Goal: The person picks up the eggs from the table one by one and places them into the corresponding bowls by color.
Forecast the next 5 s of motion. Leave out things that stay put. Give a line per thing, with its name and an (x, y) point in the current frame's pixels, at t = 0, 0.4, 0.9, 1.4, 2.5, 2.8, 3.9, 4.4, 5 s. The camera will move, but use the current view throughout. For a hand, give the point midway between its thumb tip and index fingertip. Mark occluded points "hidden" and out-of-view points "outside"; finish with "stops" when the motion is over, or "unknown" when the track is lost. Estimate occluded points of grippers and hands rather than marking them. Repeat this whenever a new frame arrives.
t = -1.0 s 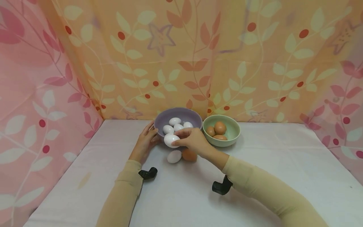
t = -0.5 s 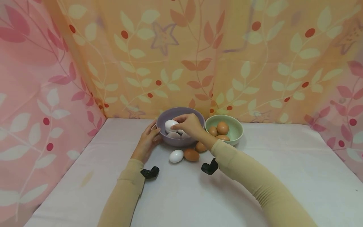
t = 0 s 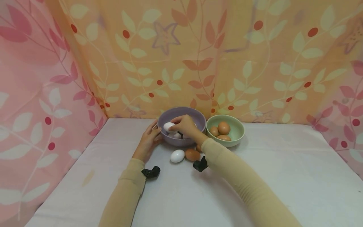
white egg: (178, 156) (178, 156) (178, 156) (178, 156) (178, 156) (178, 156) (174, 159) (171, 162) (175, 147)
right hand: (168, 126) (167, 129) (167, 131) (169, 133) (174, 145) (175, 151) (173, 158) (171, 161) (174, 148)

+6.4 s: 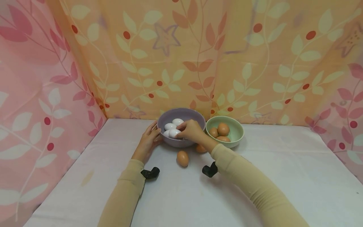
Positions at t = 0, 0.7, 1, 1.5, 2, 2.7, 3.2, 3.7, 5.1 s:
right hand: (174, 133) (173, 135) (175, 137) (176, 137) (177, 132) (187, 148) (185, 153) (184, 156) (182, 157)

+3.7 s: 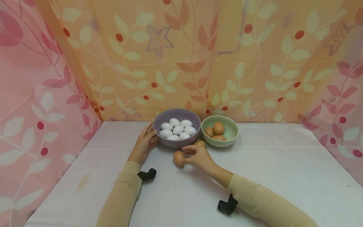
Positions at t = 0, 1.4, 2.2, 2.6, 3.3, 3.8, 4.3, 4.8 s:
brown egg: (179, 159) (179, 158) (198, 146) (206, 140) (224, 129) (228, 127) stops
right hand: (181, 156) (179, 157) (199, 144) (207, 138) (225, 126) (229, 124) stops

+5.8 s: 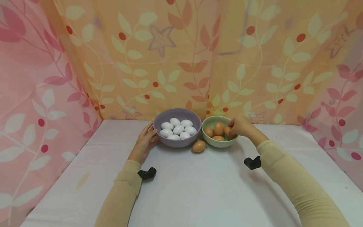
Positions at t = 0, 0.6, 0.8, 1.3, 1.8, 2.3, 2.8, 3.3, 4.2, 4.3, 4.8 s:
right hand: (229, 132) (229, 135) (228, 133) (227, 130) (223, 131) (213, 143) (205, 151) (201, 151) (197, 148) (196, 148) (200, 144)

